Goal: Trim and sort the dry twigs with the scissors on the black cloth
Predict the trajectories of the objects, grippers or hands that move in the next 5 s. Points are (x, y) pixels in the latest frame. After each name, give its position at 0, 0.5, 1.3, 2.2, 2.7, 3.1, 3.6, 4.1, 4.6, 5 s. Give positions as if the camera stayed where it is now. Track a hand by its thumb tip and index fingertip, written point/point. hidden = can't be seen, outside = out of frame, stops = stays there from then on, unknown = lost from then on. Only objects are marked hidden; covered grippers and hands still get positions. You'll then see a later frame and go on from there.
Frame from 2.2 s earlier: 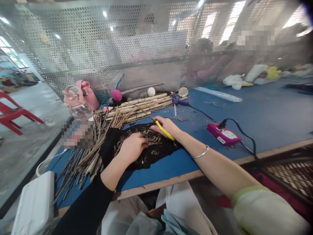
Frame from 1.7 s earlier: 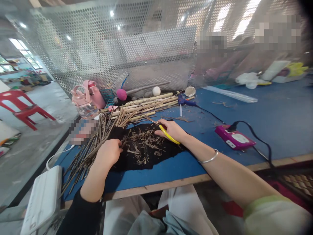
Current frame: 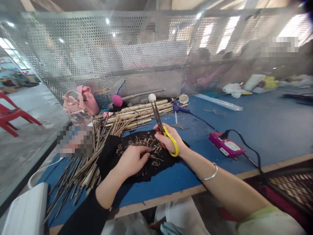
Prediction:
yellow-handled scissors: (163, 129) (160, 133) (158, 134) (153, 144) (154, 144) (152, 145) (153, 145) (157, 137) (160, 135) (158, 137)
thin dry twig: (151, 154) (146, 144) (149, 144) (145, 141) (145, 140) (143, 142) (143, 141) (147, 143) (150, 145) (144, 141)
left hand: (150, 153)/(152, 153) (146, 143)/(146, 154) (152, 143)/(150, 149) (146, 140)/(147, 141) (145, 140)/(146, 143) (143, 139)/(144, 142) (143, 139)/(144, 145) (147, 143)/(148, 147) (150, 147)/(153, 149) (144, 140)/(146, 145)
right hand: (155, 135)/(154, 130) (152, 140)/(150, 134) (149, 142)/(150, 134) (144, 159)/(146, 136) (145, 156)/(148, 141) (144, 162)/(146, 139) (145, 155)/(148, 142) (149, 142)/(150, 139) (154, 141)/(150, 135) (149, 145)/(149, 132)

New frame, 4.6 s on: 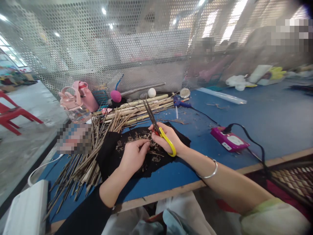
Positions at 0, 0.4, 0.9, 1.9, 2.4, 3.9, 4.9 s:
yellow-handled scissors: (159, 130) (158, 132) (152, 139) stops
thin dry twig: (150, 140) (144, 137) stops
left hand: (150, 143)/(153, 145) (143, 136)/(146, 141) (143, 135)/(146, 138) (140, 136)/(145, 138) (139, 138)/(144, 141) (146, 137)/(148, 137) (143, 138)/(146, 137)
right hand: (153, 137)/(150, 131) (148, 141)/(149, 128) (144, 154)/(144, 134) (142, 157)/(144, 136) (145, 156)/(145, 141) (142, 153)/(145, 134) (143, 151)/(146, 135)

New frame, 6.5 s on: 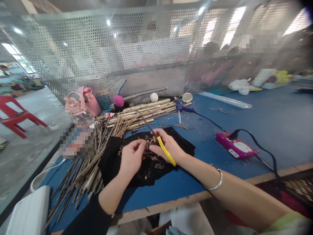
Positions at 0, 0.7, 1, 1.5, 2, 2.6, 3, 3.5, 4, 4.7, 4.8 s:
yellow-handled scissors: (159, 139) (155, 146) (155, 145) (154, 147) (172, 125) (166, 131) (155, 145) stops
short dry twig: hidden hidden hidden hidden (136, 148) (138, 135) (149, 143) stops
left hand: (147, 142)/(148, 144) (145, 141)/(149, 139) (143, 140)/(147, 141) (143, 142)/(147, 141) (136, 151)/(136, 150) (139, 141)/(139, 137) (149, 145)/(150, 145) (147, 146)/(151, 144) stops
right hand: (150, 147)/(150, 135) (146, 158)/(147, 140) (146, 155)/(148, 143) (146, 158)/(147, 143) (165, 128)/(163, 125) (157, 138)/(159, 129) (147, 163)/(148, 139) (147, 161)/(150, 143) (146, 165)/(148, 140) (146, 158)/(151, 143) (146, 156)/(151, 144)

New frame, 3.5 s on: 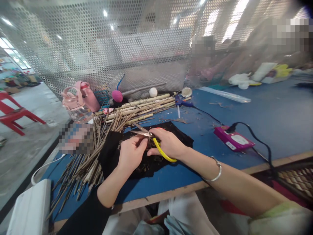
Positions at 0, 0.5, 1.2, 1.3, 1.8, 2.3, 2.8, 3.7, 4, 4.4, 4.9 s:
right hand: (146, 154)/(149, 137) (145, 158)/(147, 134) (145, 151)/(150, 137) (145, 149)/(150, 138) (145, 151)/(148, 136) (145, 156)/(148, 137) (145, 150)/(150, 139) (144, 155)/(148, 134) (144, 151)/(149, 138) (145, 147)/(150, 135) (144, 155)/(147, 134)

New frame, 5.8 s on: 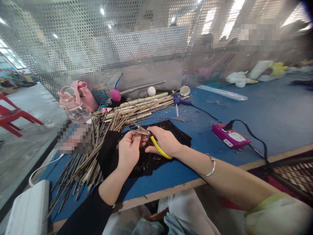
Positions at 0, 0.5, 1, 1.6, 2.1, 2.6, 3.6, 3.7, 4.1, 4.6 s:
yellow-handled scissors: (152, 138) (152, 140) (152, 138) (154, 138) (153, 139) (153, 139) (153, 138) (156, 134) (164, 125) (153, 140)
left hand: (142, 133)/(143, 134) (144, 135)/(147, 135) (143, 135)/(147, 135) (142, 134)/(146, 134) (142, 135)/(147, 136) (138, 133)/(144, 135) (138, 133)/(142, 139) (136, 133)/(138, 138) (137, 132)/(136, 134) (140, 137)/(143, 136)
right hand: (144, 150)/(147, 133) (142, 151)/(146, 134) (144, 147)/(149, 138) (144, 147)/(146, 136) (143, 151)/(146, 134) (143, 149)/(146, 137) (144, 146)/(148, 139) (147, 142)/(150, 135) (154, 132)/(156, 123) (145, 156)/(145, 136)

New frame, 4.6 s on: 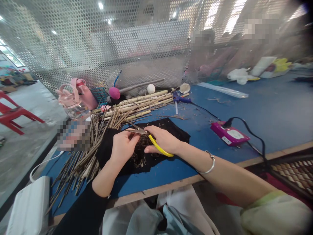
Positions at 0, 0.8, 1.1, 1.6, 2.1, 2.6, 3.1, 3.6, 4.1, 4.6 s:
yellow-handled scissors: (151, 137) (153, 137) (166, 117) (164, 118) (164, 119) (159, 124) (148, 136) stops
pale dry twig piece: hidden hidden (128, 155) (129, 155) (130, 155) (130, 131) (142, 135) (140, 137) (141, 134) (139, 137)
left hand: (138, 134)/(141, 133) (137, 138)/(135, 141) (125, 144)/(121, 147) (143, 143)/(144, 144) (125, 156)/(125, 154) (132, 135)/(132, 134) (143, 134)/(145, 133) (140, 134)/(143, 133) stops
right hand: (143, 153)/(143, 133) (147, 144)/(149, 136) (158, 122)/(159, 120) (157, 121)/(159, 120) (156, 122)/(158, 119) (151, 133)/(153, 122) (140, 153)/(143, 130) (140, 152)/(144, 135) (142, 145)/(147, 136) (141, 151)/(145, 135)

